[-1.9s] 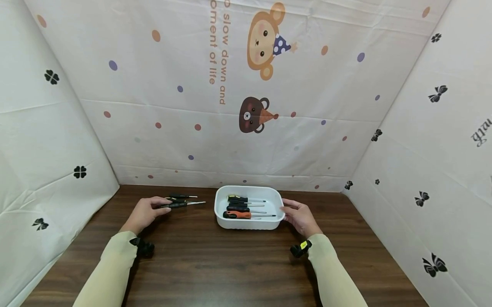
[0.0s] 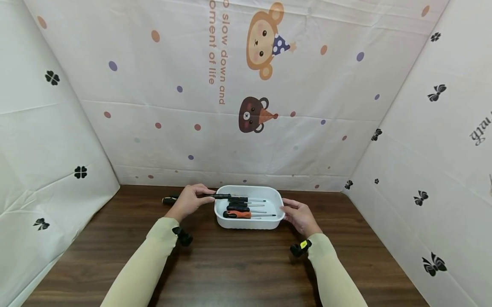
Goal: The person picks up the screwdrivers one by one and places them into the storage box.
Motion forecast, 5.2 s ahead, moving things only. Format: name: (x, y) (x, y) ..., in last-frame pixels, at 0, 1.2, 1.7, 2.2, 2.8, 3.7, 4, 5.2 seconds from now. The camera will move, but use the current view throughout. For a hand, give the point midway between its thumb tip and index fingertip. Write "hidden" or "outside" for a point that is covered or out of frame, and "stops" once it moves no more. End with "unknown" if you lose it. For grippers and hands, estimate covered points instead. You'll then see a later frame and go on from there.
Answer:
dark green-handled screwdriver: (226, 196) (242, 200) (243, 202) stops
left hand: (215, 197) (233, 200) (237, 201) (236, 205) (235, 204) (231, 197) (220, 193) (177, 200)

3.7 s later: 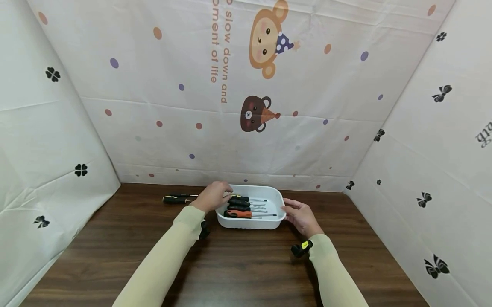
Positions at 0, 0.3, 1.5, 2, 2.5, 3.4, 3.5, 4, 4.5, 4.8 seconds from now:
black and yellow screwdriver: (182, 200) (182, 200) (182, 200) (183, 199) (183, 200) (182, 201) (182, 201) (187, 195) (197, 196) (205, 197)
left hand: (232, 197) (221, 193) (178, 199) (174, 199) (173, 202) (173, 203) (173, 204) (177, 199) (188, 199) (194, 199)

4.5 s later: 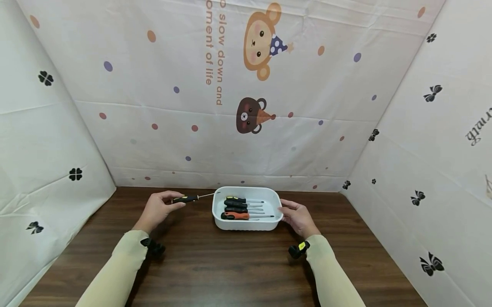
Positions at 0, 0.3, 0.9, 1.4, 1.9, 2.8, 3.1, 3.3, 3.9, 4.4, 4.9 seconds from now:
black and yellow screwdriver: (192, 198) (200, 198) (215, 200) (226, 202) (236, 202) (242, 206) stops
left hand: (184, 202) (191, 201) (206, 201) (216, 202) (227, 203) (237, 207) (237, 209) (236, 211) (234, 210) (227, 201) (207, 194)

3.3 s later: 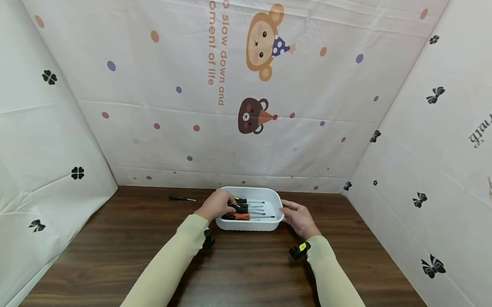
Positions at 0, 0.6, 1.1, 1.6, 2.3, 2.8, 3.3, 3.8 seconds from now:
left hand: (237, 211) (235, 210) (228, 201) (209, 194) (185, 197) (181, 198) (180, 202) (184, 200)

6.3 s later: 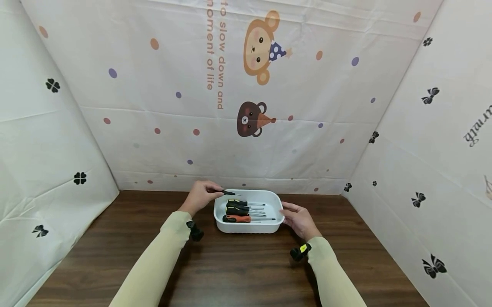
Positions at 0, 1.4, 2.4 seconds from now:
small black screwdriver: (230, 193) (242, 201) (241, 202)
left hand: (224, 194) (236, 203) (234, 203)

